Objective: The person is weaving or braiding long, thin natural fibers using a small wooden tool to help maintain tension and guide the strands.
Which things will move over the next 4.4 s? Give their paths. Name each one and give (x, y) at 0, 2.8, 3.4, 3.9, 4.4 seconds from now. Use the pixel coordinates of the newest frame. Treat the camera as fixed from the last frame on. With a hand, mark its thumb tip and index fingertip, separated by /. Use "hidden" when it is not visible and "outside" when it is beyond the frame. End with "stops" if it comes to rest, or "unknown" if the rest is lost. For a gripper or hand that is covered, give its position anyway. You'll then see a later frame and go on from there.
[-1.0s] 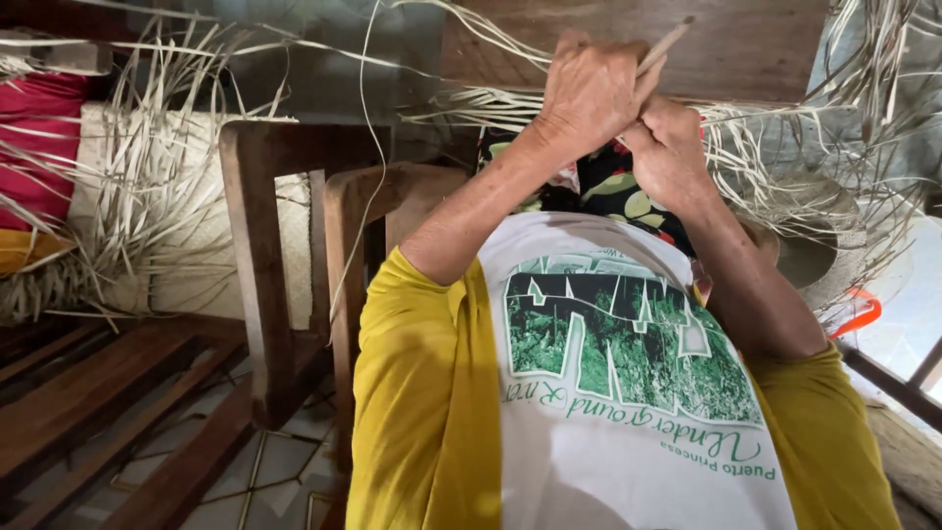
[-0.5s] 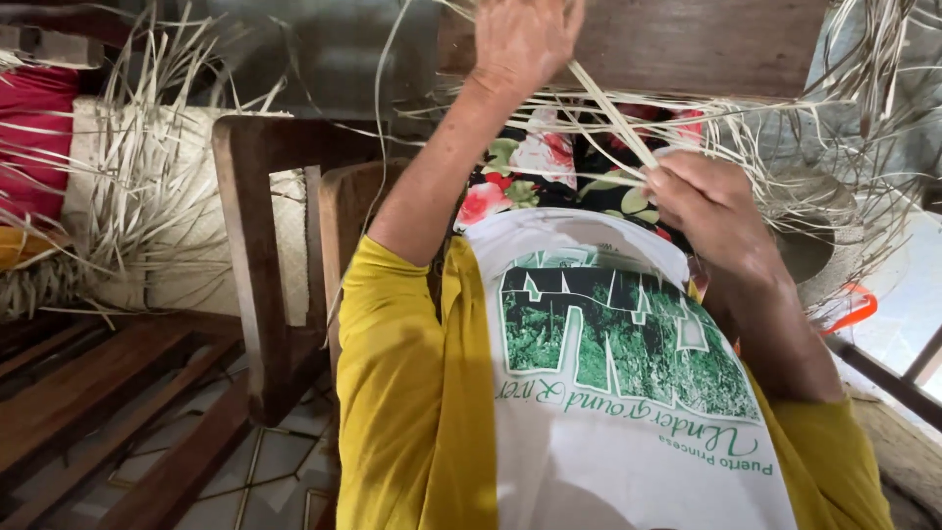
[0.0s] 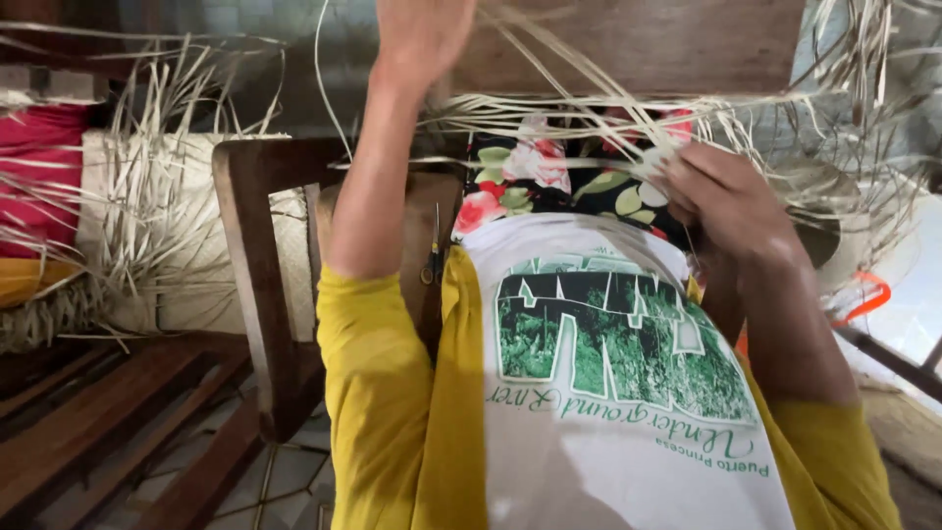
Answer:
flat wooden stick tool: hidden hidden (586, 49) (614, 85) (643, 120)
bunch of pale leaf strips: (603, 91) (647, 78) (627, 118) (577, 145) (545, 81)
left hand: outside/(477, 17) (621, 276)/(631, 210) (614, 8)/(610, 36) unknown
right hand: (665, 166)/(679, 194) (675, 131)/(663, 151) (644, 167)/(650, 207) (676, 252)/(709, 294) (659, 149)/(665, 179)

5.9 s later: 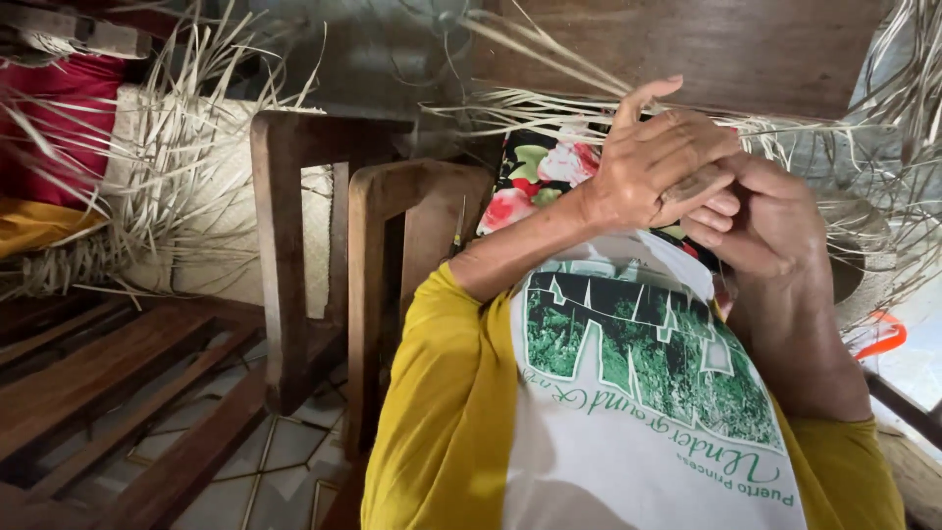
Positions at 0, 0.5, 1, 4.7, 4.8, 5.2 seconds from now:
flat wooden stick tool: (686, 188) hidden hidden (598, 114) (612, 116) (637, 138)
bunch of pale leaf strips: (603, 82) (606, 136) (630, 129) (649, 128) (657, 131) (666, 143)
right hand: (718, 157)/(712, 181) (649, 230)/(655, 263) (672, 190)/(671, 212) (737, 172)/(732, 140) (699, 152)/(688, 133) (664, 166)/(665, 185)

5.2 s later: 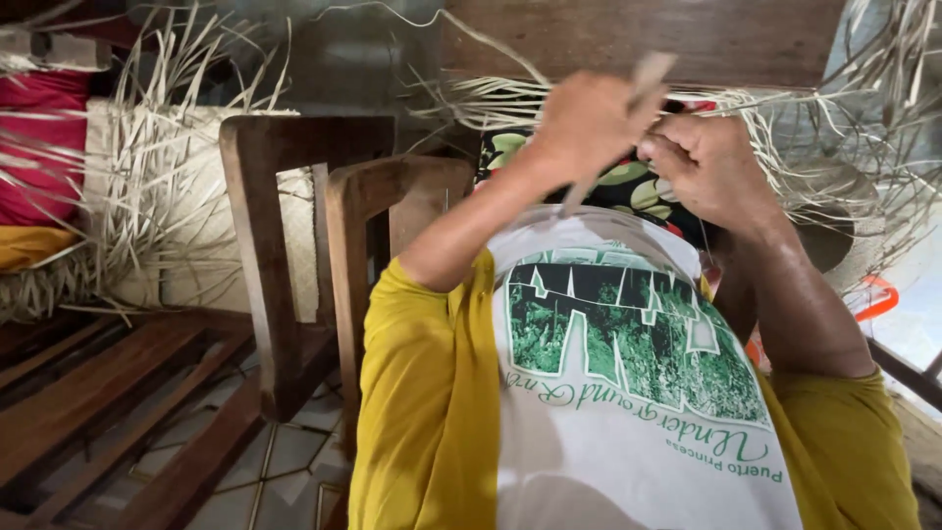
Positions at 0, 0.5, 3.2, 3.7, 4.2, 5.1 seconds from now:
flat wooden stick tool: (621, 121) hidden (618, 153) (449, 11) (489, 8) (546, 4)
bunch of pale leaf strips: (651, 124) (610, 99) (660, 141) (590, 137) (617, 105) (639, 145)
left hand: (657, 87)/(627, 129) outside (615, 86)/(583, 111) outside/(475, 6) (483, 11)/(478, 33) outside/(540, 42)
right hand: (650, 147)/(653, 167) (688, 145)/(690, 172) (662, 136)/(662, 151) (653, 224)/(654, 242) (691, 175)/(696, 199) (710, 229)/(705, 233)

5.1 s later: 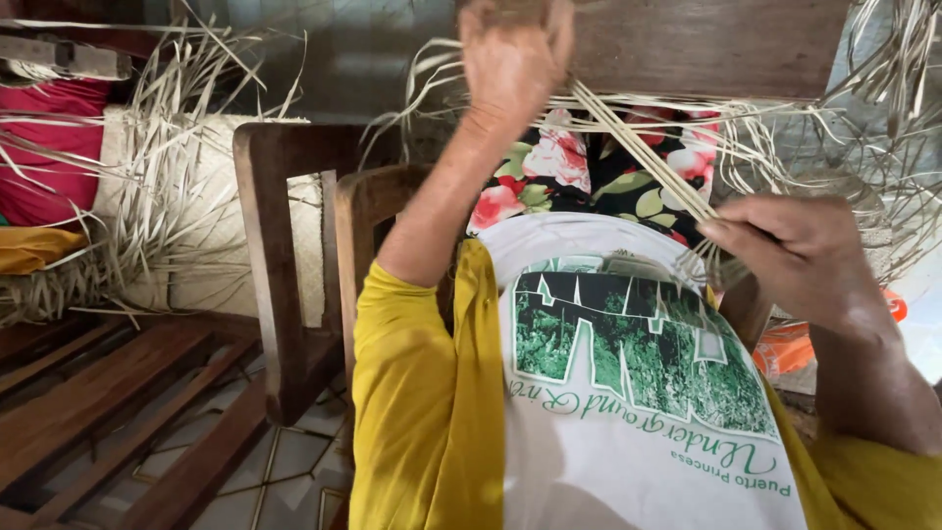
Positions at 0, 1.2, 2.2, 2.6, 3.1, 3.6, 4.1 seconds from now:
flat wooden stick tool: (551, 18) hidden hidden (717, 113) (601, 2) (546, 35) (606, 43)
bunch of pale leaf strips: (642, 153) (683, 159) (642, 121) (595, 81) (674, 165) (636, 109) (658, 132)
left hand: (558, 13)/(544, 54) (686, 188)/(703, 141) outside (725, 107)/(731, 84) (608, 0)/(602, 10) (568, 30)/(542, 86) (612, 51)/(580, 80)
right hand: (712, 236)/(707, 240) (703, 144)/(684, 164) (697, 182)/(699, 202) (685, 155)/(675, 167) (749, 278)/(738, 276) (871, 169)/(895, 117) (790, 187)/(789, 97)

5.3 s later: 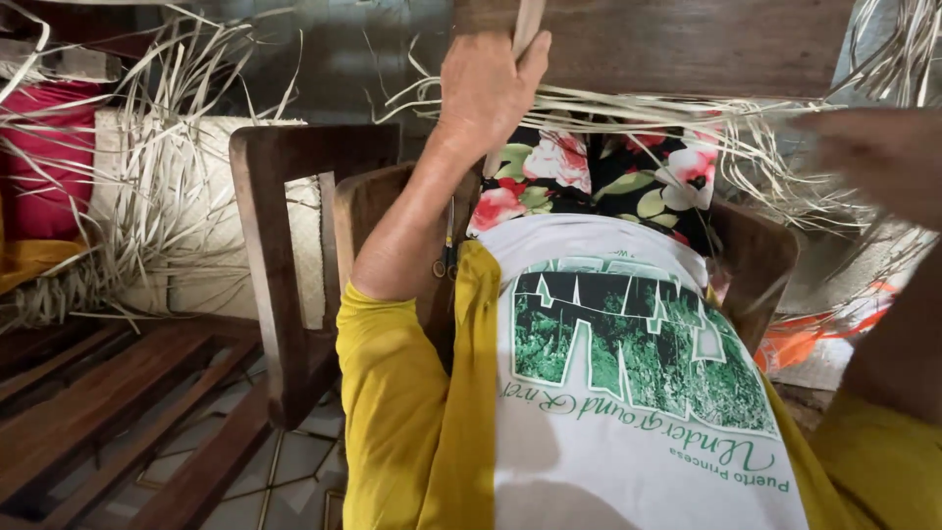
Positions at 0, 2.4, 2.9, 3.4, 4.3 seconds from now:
flat wooden stick tool: (523, 38) (638, 194) (452, 31) (636, 132) hidden
bunch of pale leaf strips: (618, 115) (680, 167) (592, 132) (642, 177) (608, 163)
left hand: (550, 39)/(521, 86) (689, 163)/(691, 139) (474, 3)/(386, 11) (669, 145)/(679, 119) unknown
right hand: (741, 164)/(717, 129) (683, 150)/(682, 175) (673, 224)/(667, 249) (650, 191)/(671, 222) (706, 242)/(691, 259)

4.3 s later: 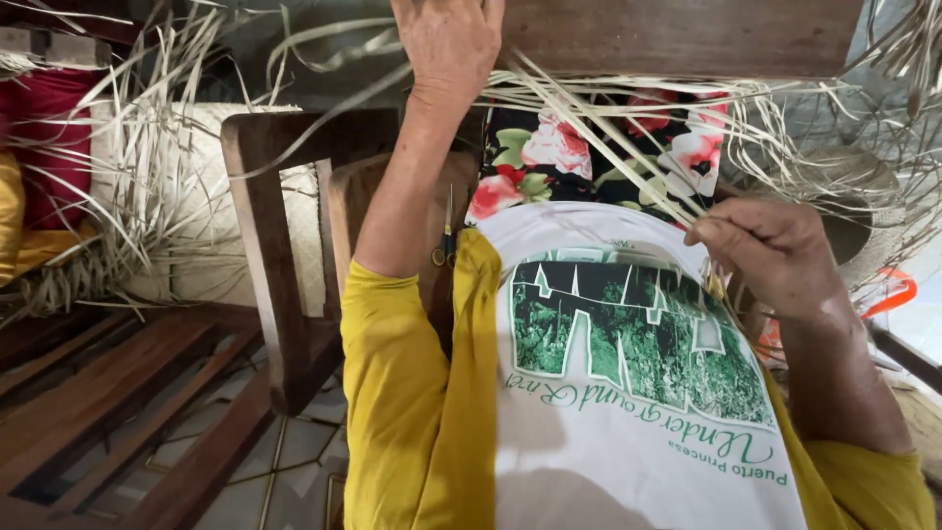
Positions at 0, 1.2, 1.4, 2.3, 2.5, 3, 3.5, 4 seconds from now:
flat wooden stick tool: hidden hidden (705, 153) (551, 32) (503, 26) (556, 64) (657, 100) (666, 94)
bunch of pale leaf strips: (609, 147) (611, 127) (668, 198) (643, 174) (645, 171) (676, 139) (540, 96) (535, 94)
right hand: (709, 230)/(694, 248) (674, 215)/(680, 239) (667, 187)/(687, 220) (732, 268)/(715, 255) (780, 270)/(754, 271) (847, 184)/(840, 132) (627, 151)/(623, 165) (632, 141)/(648, 172)

